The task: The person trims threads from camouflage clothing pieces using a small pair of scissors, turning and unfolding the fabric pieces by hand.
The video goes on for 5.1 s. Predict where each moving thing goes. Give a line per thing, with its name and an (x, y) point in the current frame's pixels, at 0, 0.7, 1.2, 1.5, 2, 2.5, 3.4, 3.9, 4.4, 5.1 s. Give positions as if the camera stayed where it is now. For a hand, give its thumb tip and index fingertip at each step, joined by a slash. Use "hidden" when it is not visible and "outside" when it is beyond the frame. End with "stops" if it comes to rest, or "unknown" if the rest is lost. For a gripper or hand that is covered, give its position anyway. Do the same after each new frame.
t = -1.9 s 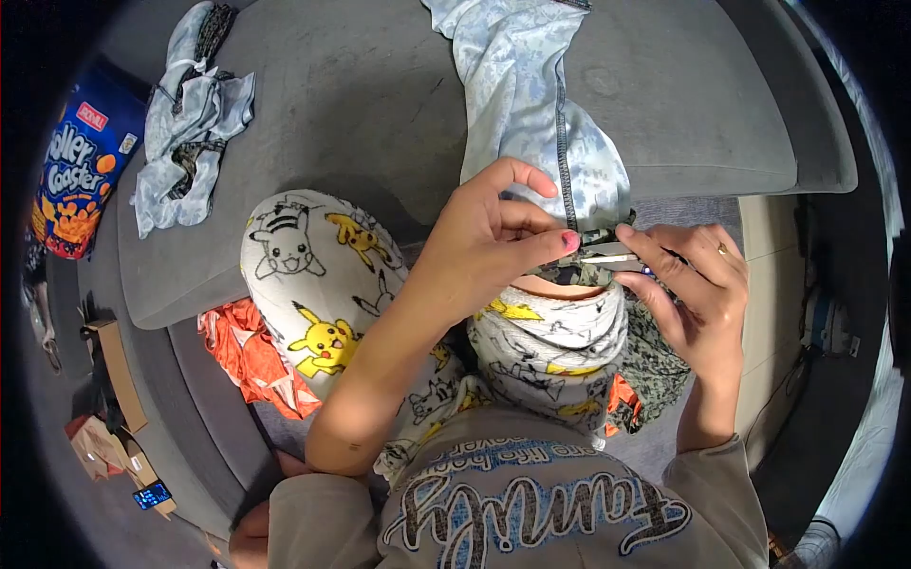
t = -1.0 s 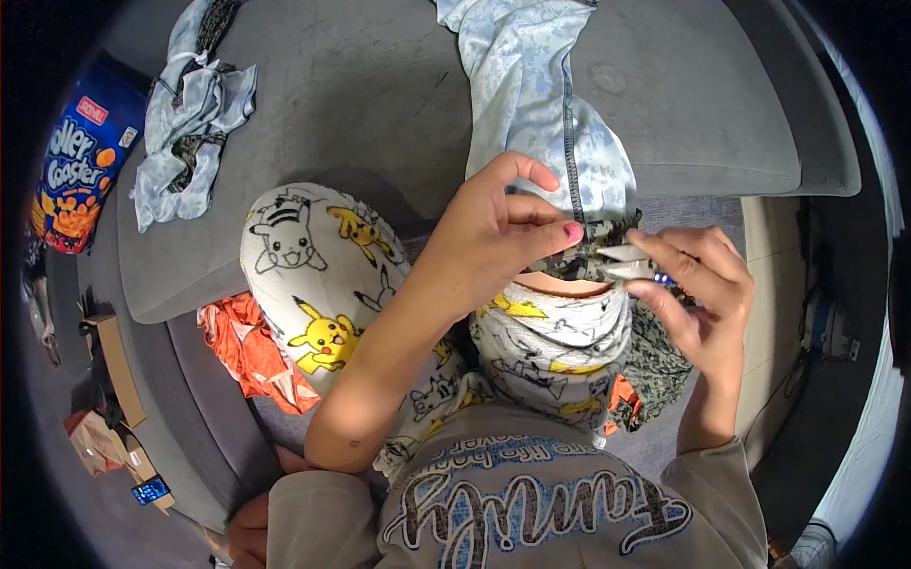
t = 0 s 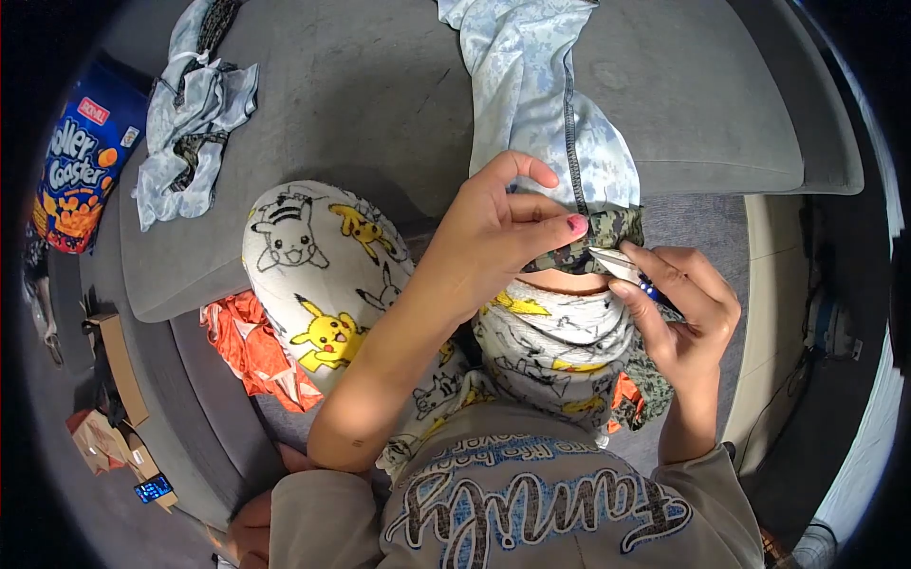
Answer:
small blue thread scissors: (633, 276) (617, 225) (612, 222) (609, 293) (609, 282) (604, 273) (657, 102) (672, 111) stops
camouflage fabric sleeve with pale inside: (545, 125) (555, 121) (559, 127) (565, 126) (555, 124) (548, 131) (545, 98) (537, 111) (518, 114) (636, 203)
left hand: (578, 224)/(555, 187) (581, 277)/(593, 245) (496, 323)/(507, 311) (537, 355)/(536, 340) (527, 289)/(526, 274) (556, 294)/(553, 287) (543, 243)/(541, 202) (455, 214)/(454, 211) (409, 258)/(401, 242) (665, 439)/(658, 426)
right hand: (618, 289)/(632, 249) (622, 243)/(611, 211) (621, 248)/(617, 212) (596, 311)/(619, 264) (601, 297)/(620, 252) (604, 293)/(611, 251) (650, 102)/(652, 85) (619, 204)/(630, 204) (551, 344)/(537, 324) (587, 220)/(560, 183)

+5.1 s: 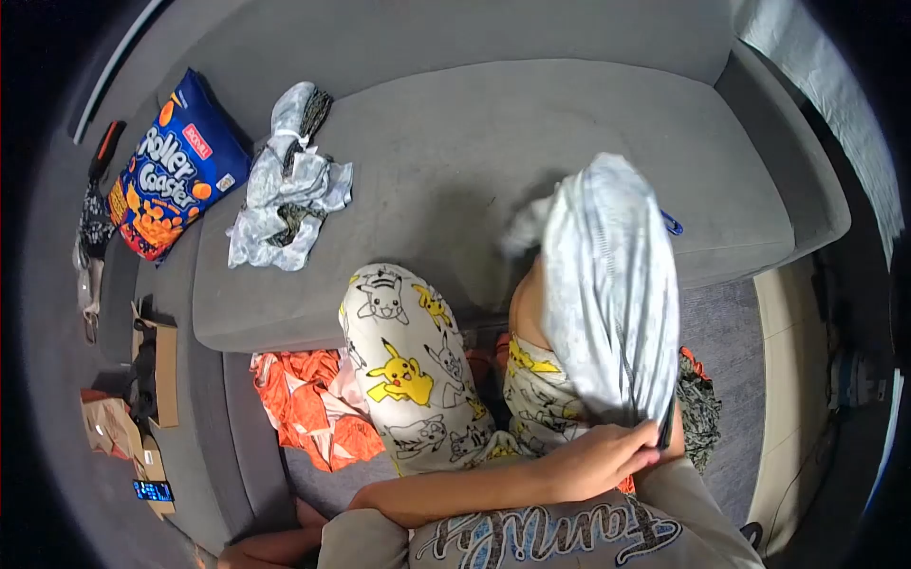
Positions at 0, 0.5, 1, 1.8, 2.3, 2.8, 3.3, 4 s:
small blue thread scissors: (670, 223) (670, 223) (670, 223) (670, 223) (670, 223) (670, 223) (670, 223) (636, 198)
camouflage fabric sleeve with pale inside: (612, 284) (664, 242) (658, 255) (516, 256) (536, 290) (719, 379) (699, 467) hidden
left hand: (650, 458)/(644, 448) (651, 402)/(655, 367) (650, 450)/(664, 428) (278, 235)/(297, 224) (286, 238)/(306, 224) (645, 284)/(644, 266) (695, 371)/(695, 365) (334, 257)/(337, 253)
right hand: (581, 300)/(565, 277) (579, 295)/(567, 266) (577, 294)/(566, 261) (773, 280)/(755, 268) (773, 291)/(765, 231) (811, 438)/(816, 422) (756, 501)/(765, 502) (625, 195)/(633, 177)

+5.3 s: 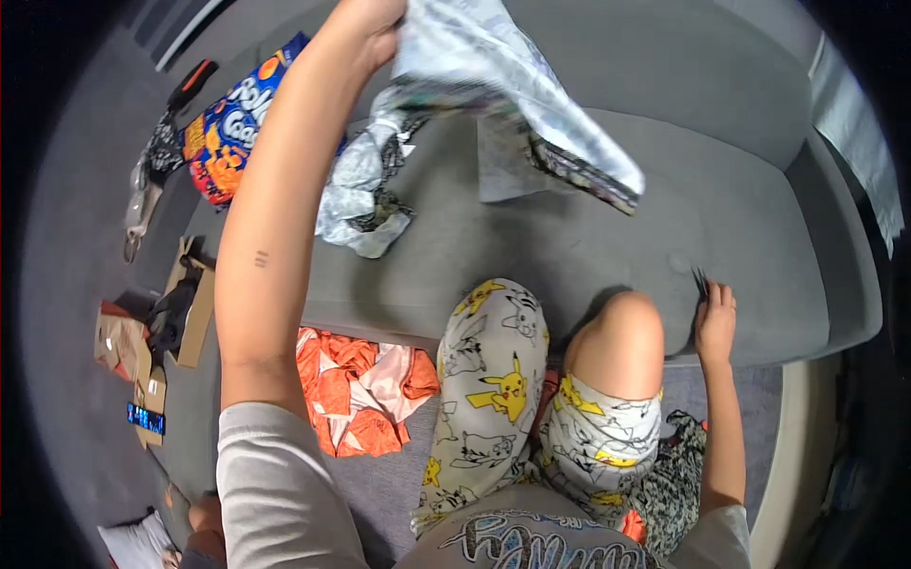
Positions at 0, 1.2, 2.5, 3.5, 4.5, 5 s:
small blue thread scissors: (703, 289) (707, 321) (682, 352) (790, 266) (682, 391) (652, 397)
camouflage fabric sleeve with pale inside: (505, 92) (584, 220) (576, 246) (696, 182) (646, 272) (647, 281)
left hand: outside (638, 290)/(654, 274) (640, 328)/(638, 334) (608, 188)/(633, 180) (628, 358)/(648, 346) (620, 393)/(621, 384)
right hand: (708, 303)/(710, 280) (666, 315)/(677, 295) (645, 348)/(658, 338) (771, 253)/(780, 243) (664, 390)/(678, 361) (647, 402)/(663, 374)

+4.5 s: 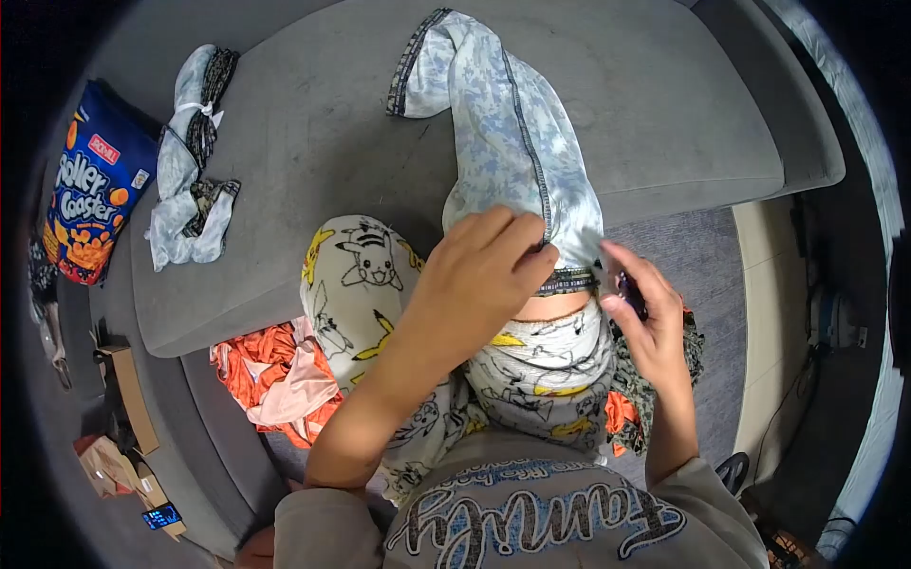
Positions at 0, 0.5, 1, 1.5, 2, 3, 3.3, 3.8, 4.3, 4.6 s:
small blue thread scissors: (625, 287) (585, 307) (583, 296) (627, 286) (632, 284) (601, 296) (635, 283) (624, 235) (621, 294) (606, 302)
camouflage fabric sleeve with pale inside: (512, 142) (514, 157) (506, 163) (515, 165) (516, 162) (520, 166) (514, 167) (498, 164) stops
left hand: (528, 273)/(554, 249) (533, 325)/(528, 315) (530, 332)/(528, 330) (476, 302)/(476, 283) (568, 295)/(574, 281) (531, 321)/(549, 314) (506, 305)/(508, 283) (523, 270)/(522, 264) (527, 292)/(531, 272) (520, 283)/(508, 250)
right hand: (598, 298)/(608, 253) (578, 322)/(590, 281) (581, 306)/(594, 283) (618, 301)/(632, 266) (626, 295)/(641, 260) (606, 310)/(612, 283) (615, 292)/(625, 266) (606, 242)/(599, 252) (601, 310)/(599, 250) (589, 329)/(596, 273)

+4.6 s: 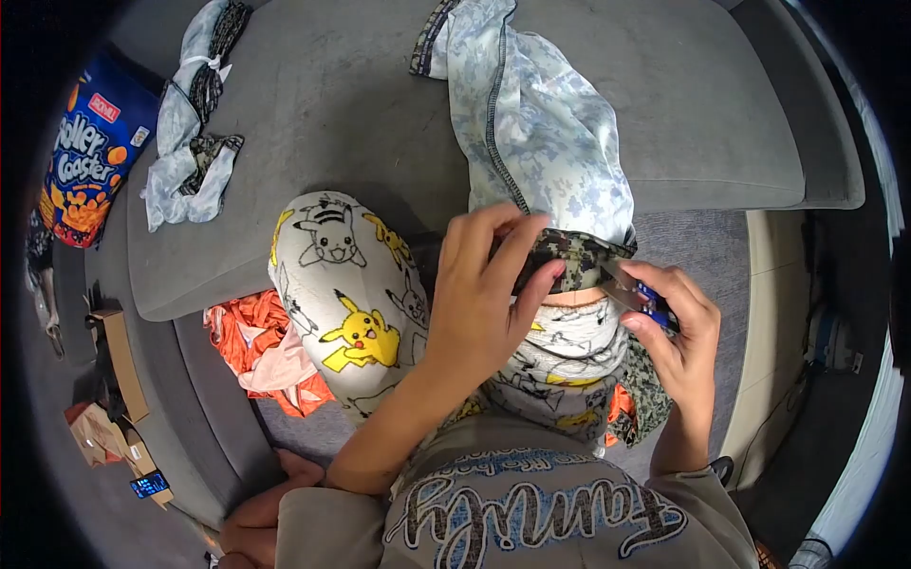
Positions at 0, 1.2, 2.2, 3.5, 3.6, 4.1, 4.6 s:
small blue thread scissors: (638, 296) (628, 294) (635, 302) (650, 279) (635, 267) (618, 255) (613, 265)
left hand: (549, 265)/(542, 227) (580, 260)/(561, 216) unknown
right hand: (617, 322)/(631, 264) (614, 314)/(629, 270) (619, 317)/(633, 274) (627, 294)/(638, 254) (624, 288)/(630, 251) (610, 278)/(616, 247) (576, 275)/(592, 232)

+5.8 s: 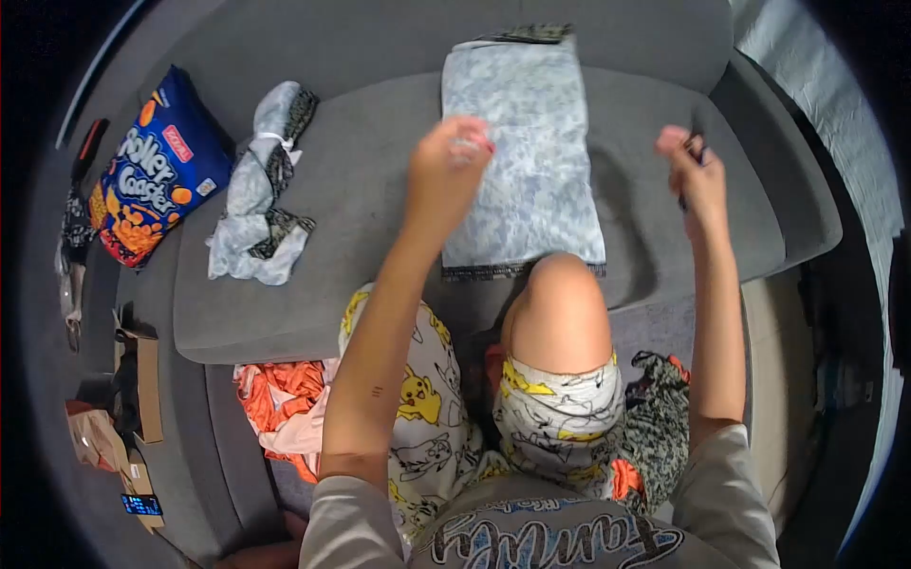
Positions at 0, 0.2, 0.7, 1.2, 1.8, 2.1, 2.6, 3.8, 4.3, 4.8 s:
small blue thread scissors: (693, 149) (658, 228) (622, 230) (607, 216) (657, 244) (594, 236) (636, 237) (624, 348) (607, 343) (600, 337)
camouflage fabric sleeve with pale inside: (521, 159) (512, 159) (507, 157) (504, 154) (503, 150) (510, 152) (531, 167) (551, 241) stops
left hand: (486, 151)/(487, 127) (550, 239)/(557, 230) (577, 241)/(579, 218) (563, 220)/(568, 210) (522, 235)/(522, 229) (544, 238)/(550, 222) (532, 238)/(533, 229) (578, 334)/(579, 319) (566, 349)/(566, 340) (563, 357)/(564, 350)
right hand: (669, 140)/(666, 135) (635, 234)/(630, 230) (587, 236)/(591, 235) (583, 218)/(591, 211) (630, 230)/(638, 225) (568, 242)/(584, 219) (617, 238)/(623, 226) (610, 364)/(612, 320) (602, 360)/(606, 322) (603, 353)/(607, 320)

